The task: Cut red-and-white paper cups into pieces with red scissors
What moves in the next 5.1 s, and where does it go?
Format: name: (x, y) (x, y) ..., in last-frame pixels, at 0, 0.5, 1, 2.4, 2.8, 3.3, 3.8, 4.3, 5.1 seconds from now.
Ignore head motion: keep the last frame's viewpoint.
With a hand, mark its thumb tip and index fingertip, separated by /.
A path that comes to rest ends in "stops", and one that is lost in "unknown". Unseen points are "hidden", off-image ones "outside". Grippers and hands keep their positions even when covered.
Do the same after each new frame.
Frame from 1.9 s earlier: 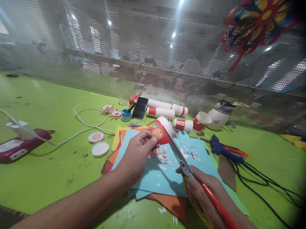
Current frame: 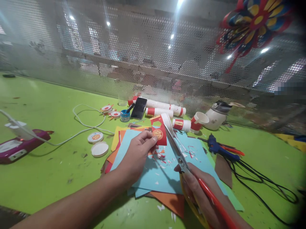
red-handled scissors: (184, 167) (187, 166) (190, 169) (196, 177) (196, 160) (192, 163) (218, 154) (220, 157) (191, 173)
red-and-white paper cup piece: (159, 132) (155, 130) (153, 134) (150, 136) (157, 145) (178, 193) (188, 161) (187, 161) (157, 124)
left hand: (160, 137)/(157, 143) (150, 132)/(151, 132) (148, 135)/(149, 135) (146, 136)/(146, 136) (153, 144)/(153, 144) (181, 186)/(177, 190) (185, 171)/(185, 174) (186, 167)/(181, 182) (157, 129)/(153, 136)
right hand: (183, 169)/(178, 180) (192, 170)/(178, 170) (192, 173)/(181, 178) (201, 182)/(183, 181) (197, 163)/(185, 163) (182, 177)/(177, 159) (199, 157)/(198, 144) (198, 160)/(203, 148) (190, 182)/(180, 176)

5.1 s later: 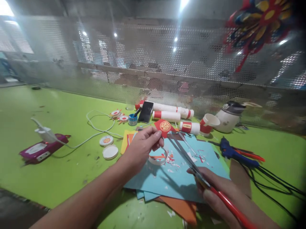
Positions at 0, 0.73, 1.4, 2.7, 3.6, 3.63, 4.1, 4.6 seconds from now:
red-and-white paper cup piece: (164, 127) (168, 133) (168, 133) (168, 134) (167, 134) stops
left hand: (164, 133)/(161, 140) (167, 138)/(164, 146) (167, 137)/(164, 146) (166, 137)/(164, 147) (165, 138)/(163, 147) (165, 138)/(163, 147) (160, 133)/(158, 140) (160, 133)/(158, 140)
right hand: (201, 187)/(190, 181) (200, 189)/(186, 179) (199, 191)/(186, 175) (197, 190)/(185, 179) (195, 185)/(185, 180) (195, 186)/(185, 180) (194, 188)/(187, 191) (198, 190)/(184, 182)

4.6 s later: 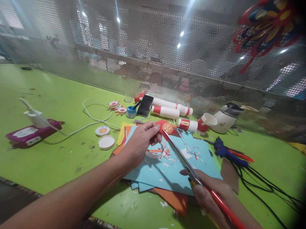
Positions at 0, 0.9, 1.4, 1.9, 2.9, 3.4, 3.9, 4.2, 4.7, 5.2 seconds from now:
red-handled scissors: (194, 176) (192, 173) (191, 172) (193, 174) (191, 171) stops
red-and-white paper cup piece: (166, 128) (167, 130) (167, 129) (167, 128) (161, 118) (173, 129) (175, 131) stops
left hand: (161, 126)/(158, 134) (161, 129)/(158, 137) (161, 128)/(160, 135) (160, 124)/(160, 132) (159, 123)/(157, 125) (169, 133)/(171, 138) (172, 136)/(173, 144) (173, 138)/(172, 145) stops
right hand: (195, 184)/(180, 176) (193, 182)/(182, 180) (191, 180)/(181, 179) (196, 183)/(182, 176) (191, 178)/(180, 172) (193, 177)/(180, 180) (191, 177)/(179, 177) (193, 178)/(178, 176) (194, 178)/(179, 176) (192, 175)/(179, 177)

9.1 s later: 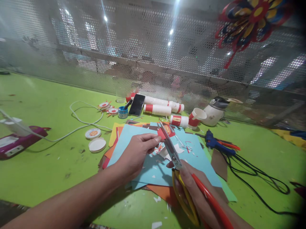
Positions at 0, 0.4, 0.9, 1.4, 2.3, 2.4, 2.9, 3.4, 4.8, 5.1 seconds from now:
red-handled scissors: (177, 164) (177, 164) (177, 165) (177, 164) (192, 159) (193, 156) (200, 154) (195, 151) (182, 169) (182, 169)
red-and-white paper cup piece: (164, 132) (164, 132) (163, 132) (160, 134) (175, 176) (175, 170) (178, 156) (176, 155) (153, 126) (154, 127)
left hand: (162, 138)/(165, 143) (163, 139)/(165, 144) (162, 137)/(164, 143) (162, 138)/(163, 143) (170, 174)/(170, 178) (173, 167)/(171, 171) (177, 157)/(177, 162) (175, 154)/(171, 159) (154, 125)/(149, 131) (154, 125)/(149, 131)
right hand: (177, 163)/(172, 175) (178, 163)/(171, 175) (178, 165)/(171, 176) (180, 161)/(171, 175) (182, 173)/(176, 160) (181, 168)/(178, 156) (183, 161)/(184, 148) (181, 159)/(180, 148) (179, 178)/(176, 183) (178, 179)/(172, 177)

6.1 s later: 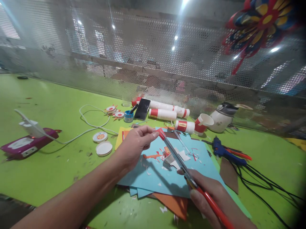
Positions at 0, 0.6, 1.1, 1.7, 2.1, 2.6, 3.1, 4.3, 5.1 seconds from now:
red-handled scissors: (189, 179) (190, 179) (189, 179) (189, 179) (188, 178) (187, 177) (187, 179) (199, 163) (199, 161)
red-and-white paper cup piece: (161, 134) (161, 134) (161, 134) (161, 133) (162, 134) (162, 134) (162, 137) (178, 156) hidden
left hand: (162, 132)/(157, 138) (161, 133)/(156, 137) (162, 133)/(157, 138) (161, 133)/(156, 137) (163, 134)/(157, 139) (164, 135)/(157, 140) (164, 136)/(158, 140) (180, 159)/(179, 165) (180, 160)/(178, 167)
right hand: (186, 190)/(179, 186) (187, 189)/(183, 192) (189, 189)/(179, 185) (187, 187)/(178, 184) (185, 188)/(176, 182) (185, 187)/(179, 190) (183, 182)/(179, 186) (188, 172)/(183, 160) (190, 168)/(185, 158)

